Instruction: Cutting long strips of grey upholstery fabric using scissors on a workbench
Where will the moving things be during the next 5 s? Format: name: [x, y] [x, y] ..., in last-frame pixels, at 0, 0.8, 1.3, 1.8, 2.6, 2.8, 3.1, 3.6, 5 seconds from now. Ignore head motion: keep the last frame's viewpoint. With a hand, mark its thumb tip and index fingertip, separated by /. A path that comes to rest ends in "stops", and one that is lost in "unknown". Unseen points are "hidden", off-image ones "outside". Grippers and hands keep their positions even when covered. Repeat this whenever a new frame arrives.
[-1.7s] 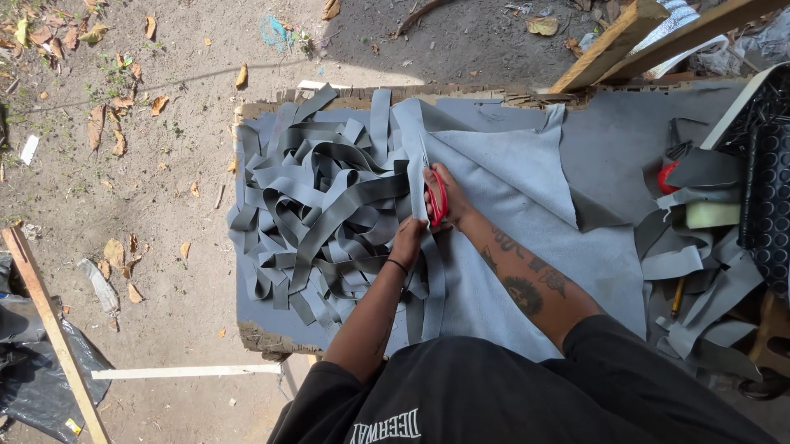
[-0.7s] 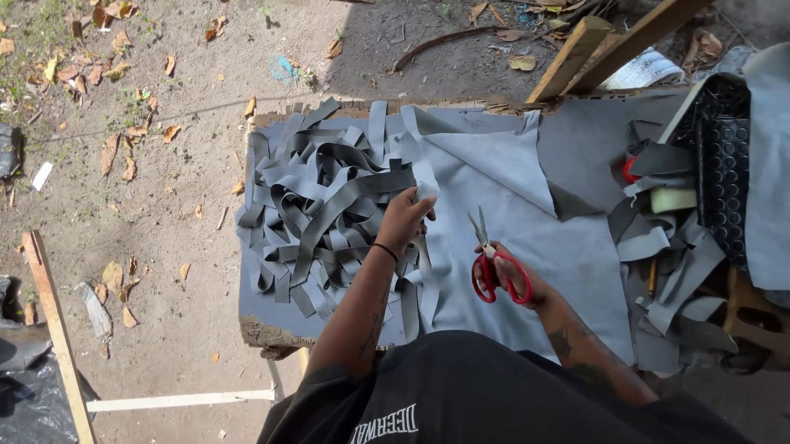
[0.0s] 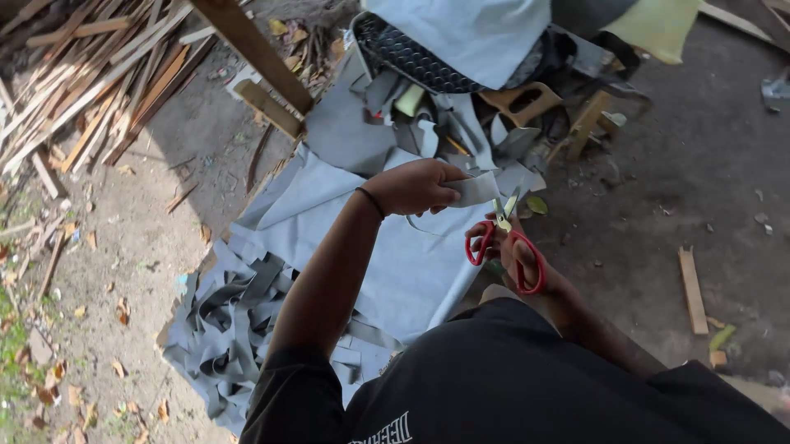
red-handled scissors: [504, 237] [624, 239] [457, 260] [454, 226] [485, 213] [350, 121] [377, 168] [408, 224] [411, 352]
large grey fabric sheet: [370, 241] [370, 241] [370, 241] [382, 235] [374, 234] [332, 194] [201, 197] [298, 216] [354, 219]
grey fabric strip: [467, 191] [379, 248] [254, 339] stops
left hand: [451, 197]/[469, 183] [352, 242]/[354, 241] [274, 354]/[250, 363] [395, 335]/[392, 339] [366, 319]/[331, 293] [228, 254]/[221, 252] [29, 323]/[9, 335] [309, 344]/[318, 344] [365, 334]/[370, 334]
right hand: [521, 246]/[486, 217] [620, 227]/[617, 220] [441, 262]/[442, 248] [452, 219]/[448, 203] [454, 204]/[468, 194] [331, 116]/[349, 114] [260, 78]/[277, 83] [391, 226]/[396, 206] [392, 358]/[407, 362]

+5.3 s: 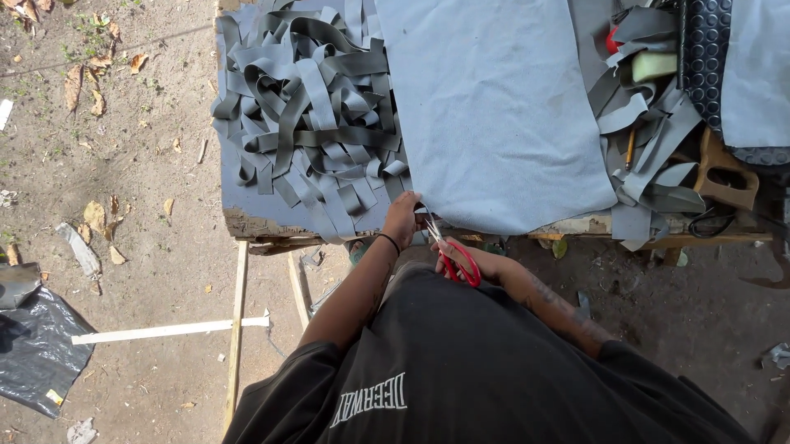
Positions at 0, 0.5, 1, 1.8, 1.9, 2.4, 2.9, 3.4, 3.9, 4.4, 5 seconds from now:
red-handled scissors: [449, 253] [442, 241] [440, 241] [428, 203] [428, 197] [428, 170] [426, 160] [425, 154] [422, 147] [415, 109] [401, 63]
large grey fabric sheet: [496, 105] [495, 104] [491, 105] [479, 103] [480, 100] [483, 96] [480, 90] [477, 93] [480, 98] [480, 98] [485, 95]
grey fabric strip: hidden hidden hidden [410, 197] [411, 196] [417, 188] [398, 169] [403, 154] [406, 156] [402, 125] [399, 111]
left hand: [418, 195]/[422, 196] [416, 194]/[422, 201] [421, 195]/[421, 202] [420, 220]/[418, 232] [417, 223]/[414, 233] [421, 237]/[414, 243] [402, 167]/[395, 169] [407, 128]/[409, 132] [409, 142]/[414, 142] [407, 148]/[413, 152] [407, 149]/[414, 152]
right hand: [437, 230]/[434, 262] [433, 227]/[427, 238] [430, 230]/[427, 239] [422, 184]/[419, 189] [420, 177]/[418, 182] [418, 149]/[417, 157] [418, 140]/[417, 151] [417, 135]/[413, 145] [415, 129]/[412, 139] [405, 89]/[403, 96] [387, 43]/[388, 57]

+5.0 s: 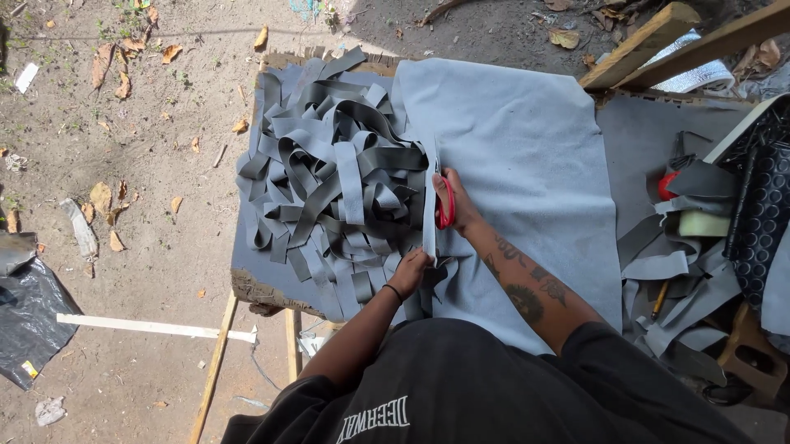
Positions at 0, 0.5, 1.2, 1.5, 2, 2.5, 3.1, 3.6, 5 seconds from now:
red-handled scissors: [443, 190] [438, 135] [417, 77] [419, 65] [538, 268] [533, 359] [465, 437] [457, 413] [483, 367]
large grey fabric sheet: [518, 197] [519, 192] [512, 182] [511, 190] [511, 190] [504, 205] [512, 217] stops
grey fabric strip: [430, 216] [428, 196] [416, 168] [418, 180] [348, 170] hidden hidden hidden hidden
left hand: [430, 259]/[437, 259] [429, 254]/[432, 258] [422, 253]/[423, 259] [418, 257]/[426, 259] [312, 203]/[297, 202] [437, 318]/[421, 307] [444, 359]/[447, 361] [444, 369]/[447, 370] [469, 396]/[466, 406]
right hand: [433, 173]/[431, 176] [430, 117]/[426, 131] [404, 51]/[407, 73] [407, 50]/[408, 56] [525, 259]/[525, 254] [522, 356]/[515, 343] [459, 433]/[451, 419] [453, 401]/[445, 396] [479, 354]/[472, 345]

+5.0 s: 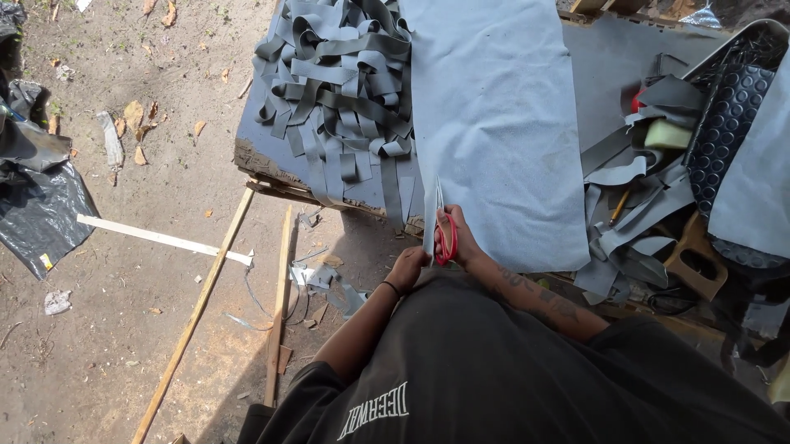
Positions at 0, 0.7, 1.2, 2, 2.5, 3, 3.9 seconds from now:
red-handled scissors: [443, 226] [440, 194] [446, 171] [436, 152] [432, 140] [438, 114] [438, 58]
large grey fabric sheet: [496, 130] [494, 129] [503, 130] [497, 109] [487, 98] [490, 99] [501, 99]
grey fabric strip: [428, 228] [427, 230] [434, 224] [411, 170] [421, 171] [419, 138] [419, 112]
left hand: [428, 256]/[424, 263] [434, 259]/[430, 268] [443, 254]/[429, 254] [416, 134]/[407, 128] [424, 132]/[428, 136] [423, 138]/[427, 146] [427, 149]/[426, 160]
right hand: [441, 207]/[437, 210] [435, 174]/[433, 181] [438, 151]/[438, 161] [428, 132]/[427, 143] [425, 120]/[423, 131] [433, 90]/[427, 102] [433, 32]/[429, 48]

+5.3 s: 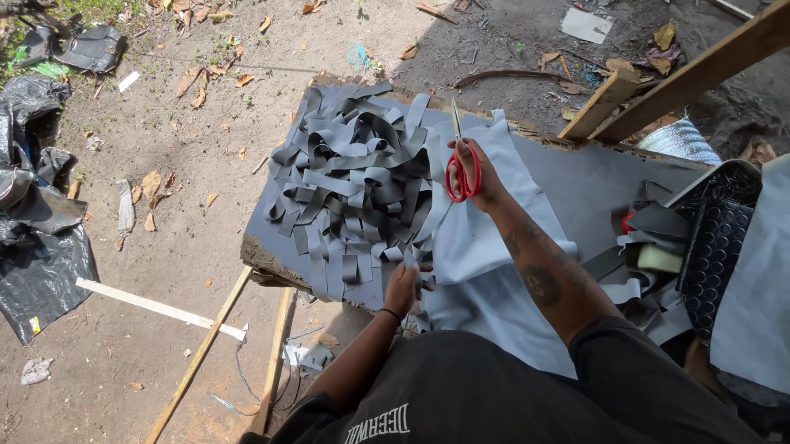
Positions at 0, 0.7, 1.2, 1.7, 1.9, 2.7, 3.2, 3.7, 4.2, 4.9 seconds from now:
red-handled scissors: [462, 158] [543, 333] [523, 413] [521, 381] [523, 367] [452, 381] [433, 364] [431, 366] [436, 339] [441, 307]
large grey fabric sheet: [500, 241] [505, 238] [505, 223] [501, 202] [500, 209] [500, 244] [490, 238] [491, 232] [493, 240] [497, 241]
grey fabric strip: [433, 220] [366, 210] stops
left hand: [415, 267]/[424, 273] [463, 193]/[452, 177] [519, 132]/[515, 112] [483, 253]/[486, 240] [451, 276]/[438, 265] [434, 305]/[432, 303] [426, 311]/[423, 308] [426, 321]/[423, 323] [420, 338]/[420, 347] [422, 365]/[417, 365]
right hand: [461, 142]/[450, 148] [530, 326]/[551, 318] [513, 398]/[534, 415] [511, 371]/[535, 378] [511, 357]/[531, 358] [450, 369]/[445, 360] [430, 349]/[424, 344] [429, 351]/[425, 345] [435, 324]/[429, 324] [438, 291]/[433, 293]

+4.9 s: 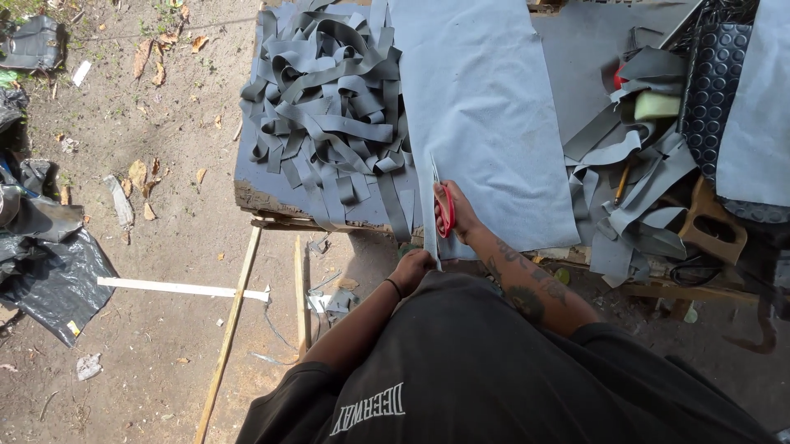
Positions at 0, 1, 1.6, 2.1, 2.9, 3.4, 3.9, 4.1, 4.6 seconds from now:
red-handled scissors: [442, 200] [430, 185] [427, 175] [428, 168] [417, 117] [410, 71] [398, 24] [394, 9] outside
large grey fabric sheet: [488, 123] [468, 113] [466, 109] [471, 109] [468, 95] [464, 84] [456, 68] [461, 78] [464, 74]
grey fabric strip: [428, 222] [409, 192] [411, 177] [414, 172] [406, 143] [407, 133] [400, 101] [399, 103] [404, 94]
left hand: [434, 264]/[431, 265] [404, 159]/[397, 161] [419, 149]/[416, 147] [416, 163]/[415, 166] [415, 172]/[412, 177] [418, 166]/[414, 175] [409, 156]/[399, 162] [407, 165]/[407, 172] [413, 166]/[409, 173]
right hand: [435, 181]/[432, 189] [424, 165]/[420, 175] [422, 158]/[416, 169] [419, 151]/[417, 161] [410, 98]/[409, 105] [403, 51]/[401, 61] [385, 7]/[388, 20] outside/[385, 8] outside

